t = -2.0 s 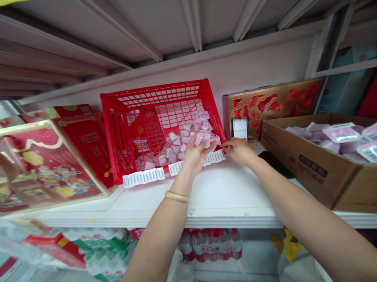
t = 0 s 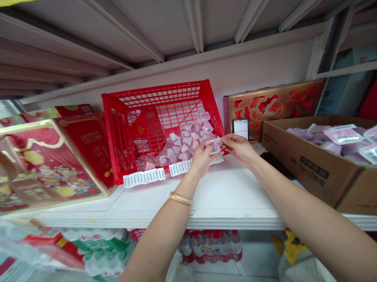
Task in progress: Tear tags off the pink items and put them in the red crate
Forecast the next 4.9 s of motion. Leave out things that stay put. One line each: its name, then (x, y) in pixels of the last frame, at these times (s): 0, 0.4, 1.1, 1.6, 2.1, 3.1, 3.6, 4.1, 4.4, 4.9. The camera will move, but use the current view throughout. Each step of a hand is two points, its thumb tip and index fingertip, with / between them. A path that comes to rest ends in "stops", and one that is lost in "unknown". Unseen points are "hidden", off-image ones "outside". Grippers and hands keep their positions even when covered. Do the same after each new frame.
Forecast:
pink jelly cup: (214, 146) (214, 146) (215, 147) (216, 147) (216, 148) (247, 121) hidden hidden hidden hidden
white barcode tag: (216, 139) (216, 141) (216, 142) (218, 142) (217, 143) (262, 109) hidden hidden hidden hidden
left hand: (216, 143)/(216, 140) (216, 142)/(217, 140) (218, 144)/(216, 143) (217, 145)/(217, 142) (216, 145)/(219, 142) (246, 122)/(243, 118) (272, 117)/(270, 105) (199, 138)/(202, 132) (195, 147)/(195, 143) (197, 153)/(195, 148)
right hand: (222, 139)/(224, 141) (219, 141)/(223, 141) (218, 143)/(220, 143) (218, 145)/(221, 142) (218, 144)/(222, 143) (251, 114)/(252, 114) (291, 103)/(297, 95) (228, 136)/(223, 134) (226, 144)/(221, 142) (226, 150)/(220, 148)

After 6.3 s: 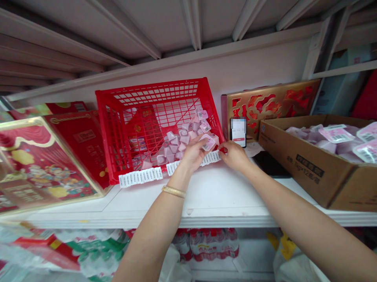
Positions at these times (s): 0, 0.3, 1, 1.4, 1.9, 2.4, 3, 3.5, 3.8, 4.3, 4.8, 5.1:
pink jelly cup: (208, 142) (210, 140) (216, 146) (217, 148) (219, 147) (220, 149) (221, 142) (277, 111) hidden hidden hidden hidden
white barcode tag: (219, 155) (222, 151) (220, 140) (218, 141) (219, 142) (219, 143) (225, 137) (287, 100) hidden hidden hidden hidden
left hand: (209, 139)/(208, 135) (209, 139)/(209, 136) (219, 146)/(219, 140) (220, 145)/(221, 140) (221, 144)/(221, 140) (221, 145)/(223, 143) (221, 140)/(220, 136) (280, 107)/(274, 104) (290, 117)/(287, 106) (200, 137)/(202, 131) (204, 141)/(204, 131) (204, 141)/(207, 137)
right hand: (222, 152)/(218, 151) (224, 150)/(222, 149) (225, 139)/(227, 139) (223, 140)/(226, 140) (224, 139)/(224, 139) (222, 143)/(224, 144) (219, 138)/(224, 138) (278, 105)/(281, 103) (306, 103)/(316, 83) (228, 141)/(223, 139) (223, 149)/(217, 146) (225, 150)/(220, 147)

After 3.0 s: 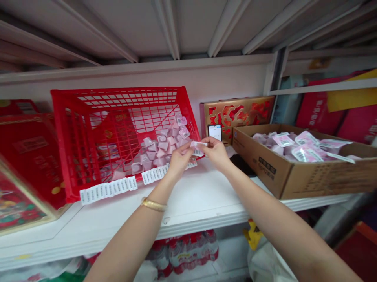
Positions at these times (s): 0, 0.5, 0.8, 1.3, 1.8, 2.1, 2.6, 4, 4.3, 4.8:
pink jelly cup: (197, 149) (241, 122) hidden hidden hidden hidden hidden hidden hidden hidden
pink jelly cup: hidden hidden hidden hidden hidden (182, 143) (195, 149) (185, 150) (185, 150) (194, 154)
white barcode tag: (201, 144) (247, 114) hidden hidden hidden hidden hidden hidden hidden hidden
white barcode tag: hidden hidden hidden (195, 162) (195, 162) (195, 162) hidden (194, 162) (199, 156) (195, 150)
left hand: (198, 147)/(197, 143) (243, 120)/(239, 116) (252, 127)/(250, 118) (178, 144)/(181, 138) (183, 148)/(183, 138) (182, 147)/(186, 144) (194, 155)/(195, 146) (185, 148)/(186, 144) (185, 149)/(187, 145) (195, 155)/(197, 147)
right hand: (195, 145)/(200, 145) (241, 118)/(244, 116) (262, 116)/(268, 102) (204, 148)/(200, 145) (200, 155)/(195, 152) (203, 156)/(198, 153) (197, 150)/(198, 145) (198, 160)/(196, 160) (202, 155)/(203, 155) (199, 150)/(202, 150)

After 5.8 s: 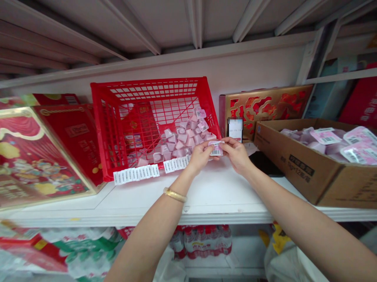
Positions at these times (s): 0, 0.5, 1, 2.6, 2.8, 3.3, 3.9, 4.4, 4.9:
pink jelly cup: (216, 148) (218, 145) (286, 104) hidden hidden hidden hidden hidden hidden
white barcode tag: (217, 143) (221, 140) (294, 96) hidden hidden hidden hidden hidden hidden
left hand: (216, 146)/(220, 141) (220, 142)/(220, 140) (285, 104)/(286, 96) unknown
right hand: (219, 144)/(221, 144) (221, 140)/(224, 141) (290, 100)/(292, 96) (221, 150)/(215, 147) (221, 149)/(215, 146) (215, 147)/(214, 136) (214, 144)/(217, 146) (216, 152)/(211, 150) (217, 153)/(214, 154)

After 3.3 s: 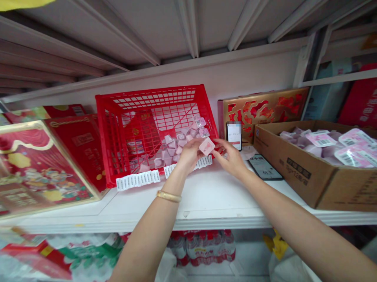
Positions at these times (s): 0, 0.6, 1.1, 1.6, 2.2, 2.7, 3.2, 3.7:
pale pink jelly cup: (207, 146) (210, 148) (204, 148) (205, 151) (206, 152) (206, 154) stops
white barcode tag: (210, 160) (210, 160) (210, 160) (211, 160) (212, 147) (209, 149) (213, 151) (215, 151)
left hand: (205, 142)/(203, 141) (209, 148)/(207, 141) (205, 148)/(202, 144) (207, 153)/(206, 145) (211, 153)/(209, 147) (211, 151)/(209, 148) (213, 153)/(212, 148) (215, 152)/(214, 146)
right hand: (213, 152)/(212, 141) (212, 150)/(216, 151) (215, 157)/(210, 155) (216, 158)/(213, 158) (218, 148)/(220, 148) (215, 149)/(216, 146) (211, 153)/(216, 152) (211, 153)/(216, 151)

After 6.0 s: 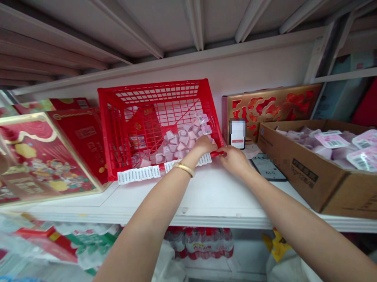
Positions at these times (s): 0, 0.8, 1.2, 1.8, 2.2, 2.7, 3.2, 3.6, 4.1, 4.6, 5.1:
pale pink jelly cup: hidden (204, 143) (204, 144) (204, 145) (206, 145) (211, 149) (211, 149) (213, 151) (214, 152) (214, 149) (281, 113)
white barcode tag: (210, 157) (210, 157) (210, 157) (210, 158) (217, 147) (215, 145) (215, 145) (216, 147) (216, 148) (220, 145) (296, 105)
right hand: (222, 155)/(217, 152) (214, 157)/(210, 151) (211, 155)/(209, 152) (212, 155)/(210, 155) (221, 147)/(223, 147) (219, 145)/(222, 145) (220, 144)/(222, 144) (217, 148)/(220, 145) (218, 148)/(219, 147) (217, 146)/(220, 146) (290, 113)/(296, 106)

